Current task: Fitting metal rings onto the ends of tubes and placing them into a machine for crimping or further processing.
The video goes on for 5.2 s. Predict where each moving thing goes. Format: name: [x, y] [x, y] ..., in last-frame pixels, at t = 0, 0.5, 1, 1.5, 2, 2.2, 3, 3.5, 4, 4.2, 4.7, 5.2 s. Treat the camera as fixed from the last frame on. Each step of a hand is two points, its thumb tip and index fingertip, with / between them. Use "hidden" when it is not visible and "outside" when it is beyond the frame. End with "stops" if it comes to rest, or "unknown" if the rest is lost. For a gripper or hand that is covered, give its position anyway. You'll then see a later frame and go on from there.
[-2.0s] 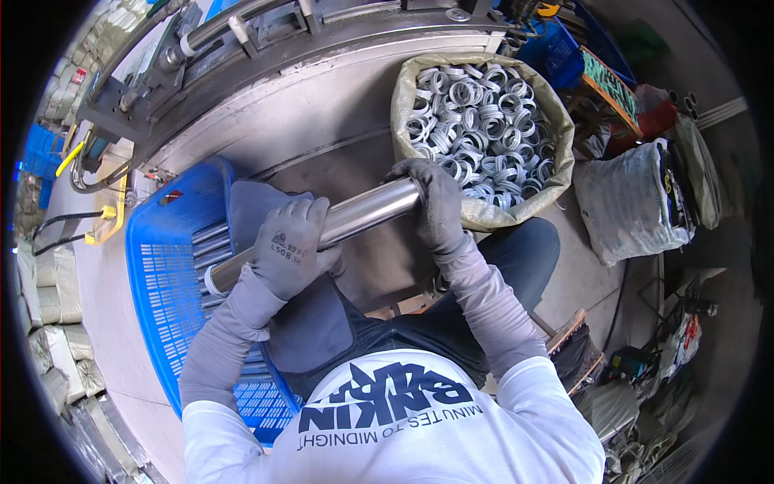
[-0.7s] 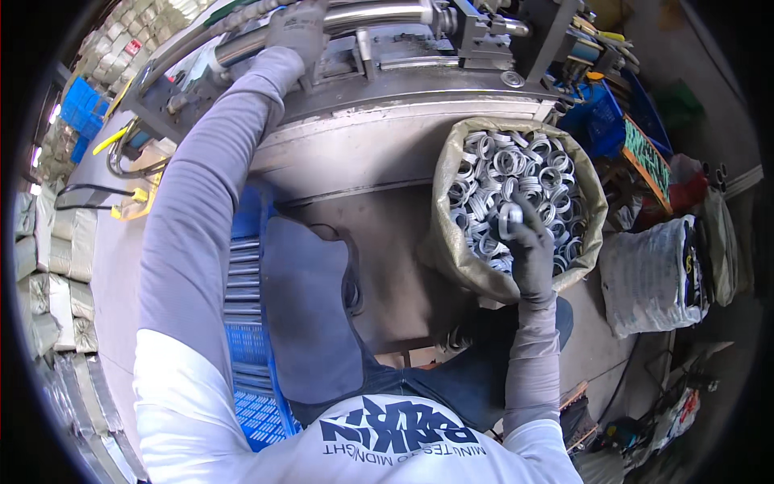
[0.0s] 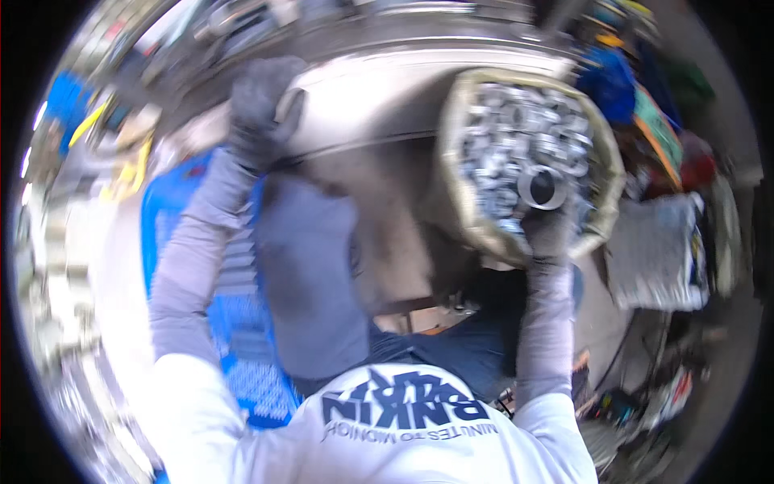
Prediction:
shiny steel tube: outside [259, 10] stops
shiny steel tube: hidden [272, 333] [274, 312] [290, 268] [316, 258] [316, 260] [238, 148] [357, 240] [354, 246] [356, 245] [357, 248] [351, 247]
grey metal ring: [542, 188] [518, 208] [478, 239] [446, 239] [428, 257] [423, 254] [412, 214] [244, 296] [233, 289] stops
grey metal ring: hidden hidden hidden hidden hidden hidden hidden [509, 182] [487, 198] [517, 202] [476, 223] [465, 214]
left hand: [298, 91]/[300, 63] [280, 321]/[280, 318] [299, 300]/[295, 292] [334, 268]/[327, 235] [383, 263]/[379, 238] [383, 265]/[382, 241] [227, 197]/[216, 153] [358, 259]/[350, 210] [365, 264]/[363, 219] [364, 264]/[363, 221] stops

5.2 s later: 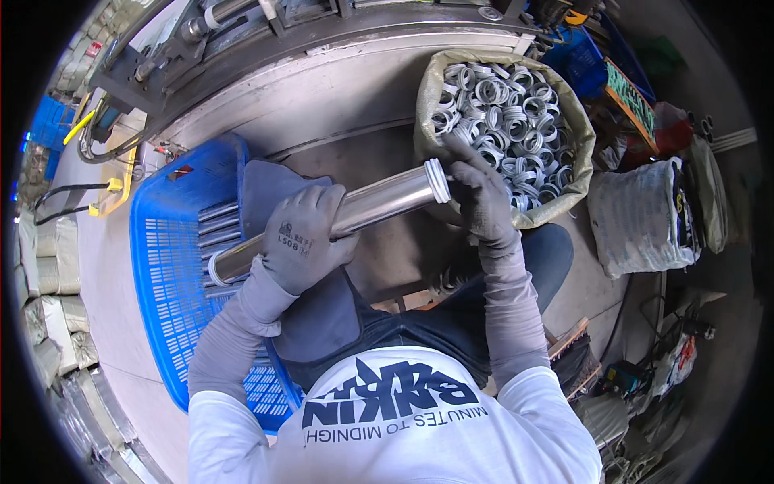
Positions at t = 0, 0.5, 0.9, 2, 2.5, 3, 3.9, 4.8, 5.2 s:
shiny steel tube: [329, 219] [327, 223] [302, 174] outside stops
shiny steel tube: hidden hidden hidden hidden [262, 353] [263, 353] [290, 240] [299, 237] [254, 159]
grey metal ring: [218, 269] [216, 265] [181, 235] [209, 20] stops
grey metal ring: [437, 181] [419, 196] [423, 137] outside hidden hidden hidden hidden hidden
grey metal ring: hidden hidden hidden [486, 125] [512, 137] [481, 166] [420, 200] [398, 206] [423, 177]
left hand: [349, 237]/[342, 195] [352, 240]/[346, 195] [303, 200]/[304, 149] [284, 37]/[292, 4] [269, 331]/[271, 329] [293, 338]/[294, 330] [343, 241]/[340, 204] [373, 246]/[376, 202] [211, 154]/[224, 116]
right hand: [442, 166]/[428, 149] [422, 169]/[412, 169] [476, 142]/[491, 139] [500, 129]/[490, 106] [494, 151]/[498, 124] [478, 162]/[479, 137] [429, 183]/[405, 171] [397, 193]/[393, 181] [405, 184]/[417, 135]

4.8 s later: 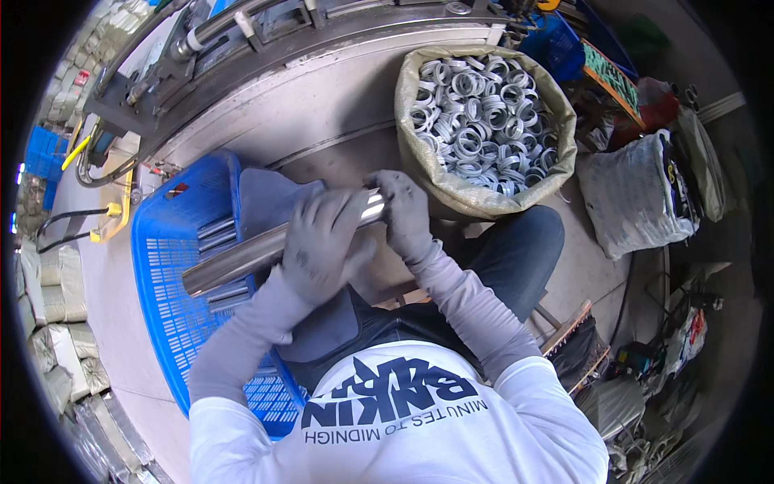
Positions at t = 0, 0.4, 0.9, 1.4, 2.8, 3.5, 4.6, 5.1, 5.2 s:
shiny steel tube: [288, 240] [238, 168] [318, 224] [316, 223] [306, 219] [290, 119] outside stops
shiny steel tube: [262, 372] [262, 372] [262, 372] [262, 372] [262, 372] [262, 372] [262, 372] [278, 371] [277, 362]
grey metal ring: [382, 202] [400, 169] [215, 272] [207, 271] [205, 285] [167, 179] hidden hidden hidden
grey metal ring: hidden hidden [471, 110] [431, 172] [402, 171] [415, 78] hidden hidden hidden
grey metal ring: hidden hidden hidden hidden hidden [477, 148] [479, 152] [500, 142] [501, 148]
left hand: [360, 243]/[357, 199] [198, 166]/[208, 131] [335, 237]/[329, 199] [332, 235]/[325, 198] [313, 243]/[303, 202] [293, 137]/[290, 90] [220, 215]/[214, 200] [305, 365]/[306, 359] [307, 357]/[307, 351]
right hand: [380, 190]/[375, 179] [385, 180]/[391, 131] [452, 131]/[463, 117] [437, 168]/[434, 155] [452, 156]/[464, 144] [497, 139]/[474, 120] [491, 147]/[475, 132] [492, 163]/[488, 133] [492, 164]/[491, 138]

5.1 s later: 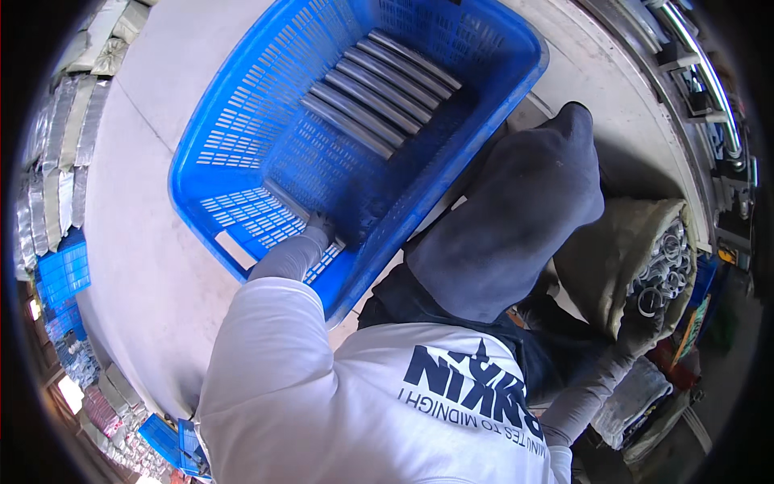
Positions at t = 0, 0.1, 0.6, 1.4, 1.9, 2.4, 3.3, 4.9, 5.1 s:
shiny steel tube: [302, 213] [310, 205] [386, 139] [649, 278] [661, 291] hidden [650, 279] [680, 227] [724, 134]
grey metal ring: [649, 301] [653, 310] [658, 302] [670, 326] [654, 307] [682, 299] [647, 226] [687, 168] [691, 43]
grey metal ring: hidden hidden hidden hidden hidden hidden [643, 290] [673, 258] [732, 189]
left hand: [329, 231]/[332, 224] [337, 225]/[339, 219] [384, 129]/[383, 106] [586, 248]/[607, 233] [593, 257]/[633, 250] [703, 204]/[721, 203] [587, 250]/[621, 231] [629, 204]/[662, 187] [693, 115]/[717, 107]
right hand: [634, 302]/[651, 288] [640, 309]/[656, 300] [656, 293]/[648, 266] [648, 289]/[634, 261] [633, 269]/[626, 252] [659, 272]/[659, 263] [646, 298]/[641, 278] [633, 273]/[636, 273] [644, 274]/[650, 273]

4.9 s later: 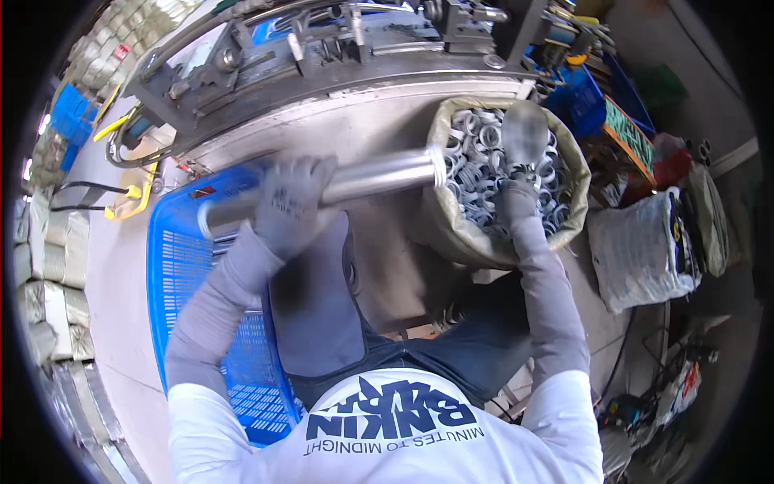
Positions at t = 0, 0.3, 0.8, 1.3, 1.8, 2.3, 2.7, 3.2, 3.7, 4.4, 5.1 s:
shiny steel tube: [322, 188] [329, 44] [333, 5] [333, 32] stops
shiny steel tube: hidden hidden hidden hidden [265, 313] [274, 305] [286, 260] [319, 260] [315, 261] [320, 256] [322, 137]
grey metal ring: [206, 220] [209, 103] [230, 42] hidden hidden hidden [247, 51] stops
grey metal ring: [438, 167] [430, 38] [413, 8] hidden hidden hidden hidden hidden hidden hidden hidden
grey metal ring: hidden hidden hidden hidden [541, 202] [452, 210] [442, 227] [417, 245] [409, 246] [415, 245] [316, 260]
left hand: [335, 207]/[336, 164] [327, 75]/[328, 38] [331, 27]/[333, 2] [223, 210]/[224, 202] [291, 310]/[291, 310] [268, 287]/[262, 279] [324, 268]/[318, 223] [390, 269]/[392, 228] [382, 270]/[380, 227] [369, 294]/[367, 247] [304, 199]/[297, 157]
right hand: [498, 194]/[503, 189] [487, 190]/[498, 179] [491, 179]/[493, 178] [468, 213]/[469, 192] [533, 208]/[532, 185] [471, 194]/[441, 185] [456, 205]/[429, 203] [422, 230]/[405, 223] [563, 169]/[559, 156] [405, 244]/[400, 228] [454, 162]/[464, 160]

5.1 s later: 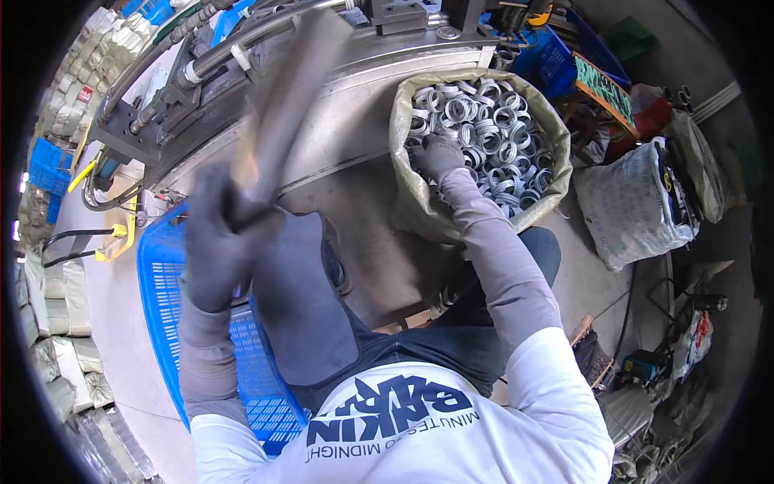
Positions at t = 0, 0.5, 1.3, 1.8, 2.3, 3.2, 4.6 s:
shiny steel tube: [269, 145] [328, 237] [328, 242] [329, 243] [328, 247] [306, 216] outside
grey metal ring: [289, 269] [228, 290] [224, 289] [224, 288] [225, 287] [200, 253] hidden
grey metal ring: hidden [448, 191] [438, 193] [439, 206] [436, 210] [424, 186] hidden
left hand: [262, 211]/[248, 171] [320, 261]/[318, 217] [320, 265]/[316, 222] [322, 267]/[321, 224] [330, 267]/[326, 227] [303, 236]/[303, 191] [243, 268]/[235, 261]
right hand: [421, 144]/[431, 140] [445, 180]/[450, 180] [445, 193]/[453, 198] [429, 199]/[430, 170] [429, 199]/[415, 185] [436, 146]/[444, 142] [511, 149]/[494, 138]

